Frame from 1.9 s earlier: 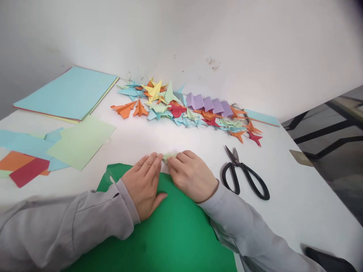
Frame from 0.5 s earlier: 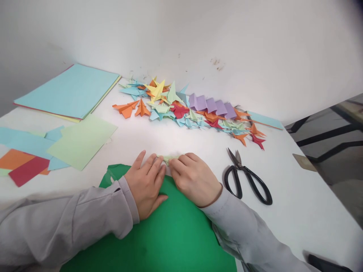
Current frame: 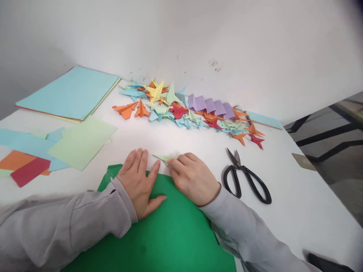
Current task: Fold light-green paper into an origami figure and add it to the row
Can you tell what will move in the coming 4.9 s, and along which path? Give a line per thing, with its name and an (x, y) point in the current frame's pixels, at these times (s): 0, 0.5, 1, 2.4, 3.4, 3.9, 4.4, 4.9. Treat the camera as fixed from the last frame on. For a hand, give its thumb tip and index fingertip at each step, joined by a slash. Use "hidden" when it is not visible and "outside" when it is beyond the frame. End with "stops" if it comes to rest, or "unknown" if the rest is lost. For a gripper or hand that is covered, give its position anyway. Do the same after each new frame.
folded light-green origami paper: (166, 159) (165, 159) (167, 157) (165, 158) (174, 163) (175, 160) (177, 161) (178, 161)
left hand: (164, 194)/(160, 160) (166, 195)/(163, 164) (169, 193)/(167, 161) (156, 173)/(154, 154) (170, 182)/(170, 158) (171, 180)/(168, 160) (171, 182)/(174, 161) (170, 180)/(173, 160)
right hand: (169, 169)/(173, 174) (170, 168)/(172, 172) (172, 170)/(172, 170) (172, 168)/(174, 170) (179, 175)/(176, 161) (179, 170)/(174, 162) (175, 174)/(173, 162) (177, 172)/(177, 162)

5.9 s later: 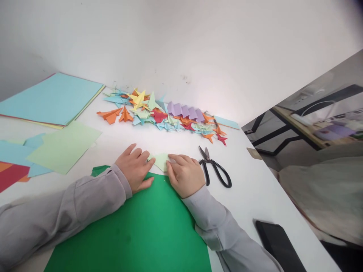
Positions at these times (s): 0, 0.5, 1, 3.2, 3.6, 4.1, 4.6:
folded light-green origami paper: (162, 161) (156, 160) (153, 158) (173, 166) (176, 162) (179, 162) (182, 160)
left hand: (152, 177)/(155, 160) (152, 176)/(155, 159) (148, 160)/(144, 152) (159, 174)/(153, 177) (159, 172)/(155, 181) (160, 173)/(156, 181) (159, 169)/(156, 174)
right hand: (167, 163)/(167, 167) (162, 164)/(158, 156) (154, 162)/(155, 150) (155, 160)/(157, 183) (156, 159)/(161, 181) (160, 157)/(168, 181) (164, 157)/(173, 178)

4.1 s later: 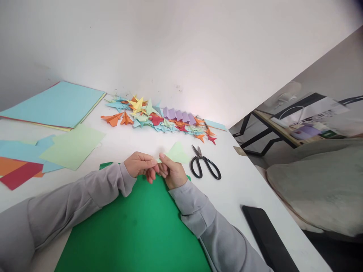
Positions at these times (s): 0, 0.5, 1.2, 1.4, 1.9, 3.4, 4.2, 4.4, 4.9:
folded light-green origami paper: (176, 154) (179, 153) (179, 153) (179, 153) (177, 154) (169, 155) (162, 156) (161, 155) (157, 154)
left hand: (161, 163)/(158, 171) (160, 160)/(158, 167) (161, 165)/(156, 168) (161, 164)/(157, 168) (163, 165)/(154, 172) (164, 168)/(156, 175) (161, 166)/(151, 170) (157, 158)/(148, 162) (145, 147)/(141, 141)
right hand: (161, 151)/(167, 171) (164, 151)/(172, 170) (164, 152)/(172, 169) (163, 152)/(171, 169) (161, 154)/(170, 172) (158, 156)/(163, 176) (167, 150)/(164, 165) (165, 151)/(165, 163) (161, 154)/(165, 162)

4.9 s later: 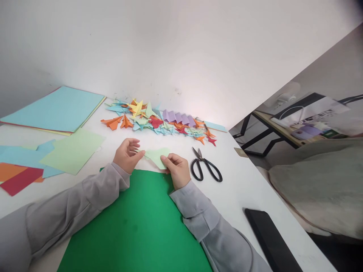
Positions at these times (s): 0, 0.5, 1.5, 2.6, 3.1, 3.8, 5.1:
left hand: (145, 151)/(140, 144) (146, 166)/(150, 166) (152, 171)/(152, 172) (151, 167)/(152, 171) (153, 167)/(152, 169) (152, 167)/(152, 168) (147, 162)/(149, 163)
right hand: (161, 157)/(165, 165) (156, 160)/(160, 167) (159, 169)/(157, 172) (158, 168)/(160, 170) (158, 168)/(159, 171) (159, 169)/(162, 161) (160, 171)/(158, 156)

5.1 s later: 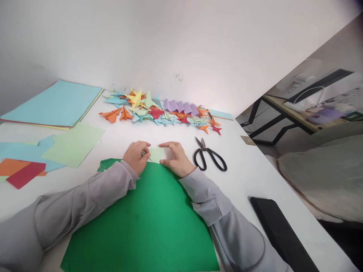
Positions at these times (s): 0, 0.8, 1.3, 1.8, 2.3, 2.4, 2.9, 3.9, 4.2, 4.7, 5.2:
folded light-green origami paper: (157, 154) (152, 149) (155, 152) (149, 172) (156, 150) (154, 151) (142, 152) (141, 151) (141, 150) (144, 152) (150, 152)
left hand: (147, 154)/(149, 155) (142, 148)/(144, 139) (150, 144)/(151, 144) (153, 156)/(154, 166) (154, 158)/(154, 157) (152, 151)/(153, 149) (150, 153)/(153, 152) (147, 151)/(151, 149) stops
right hand: (161, 162)/(159, 147) (156, 159)/(158, 159) (171, 148)/(168, 142) (157, 158)/(152, 156) (161, 152)/(160, 157) (159, 154)/(158, 159) (155, 154)/(155, 155) stops

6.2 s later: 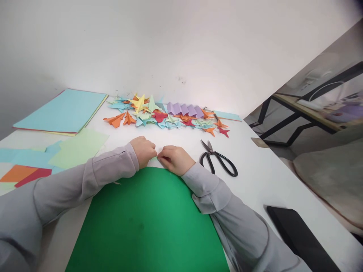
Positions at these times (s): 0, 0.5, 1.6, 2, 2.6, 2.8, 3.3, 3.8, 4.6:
right hand: (159, 158)/(158, 161) (158, 157)/(158, 159) (159, 155)/(157, 156) (158, 157)/(159, 157) (159, 159)/(160, 159) (160, 159)/(160, 159) (162, 159)/(160, 160) (161, 160)/(164, 162) (165, 159)/(166, 161)

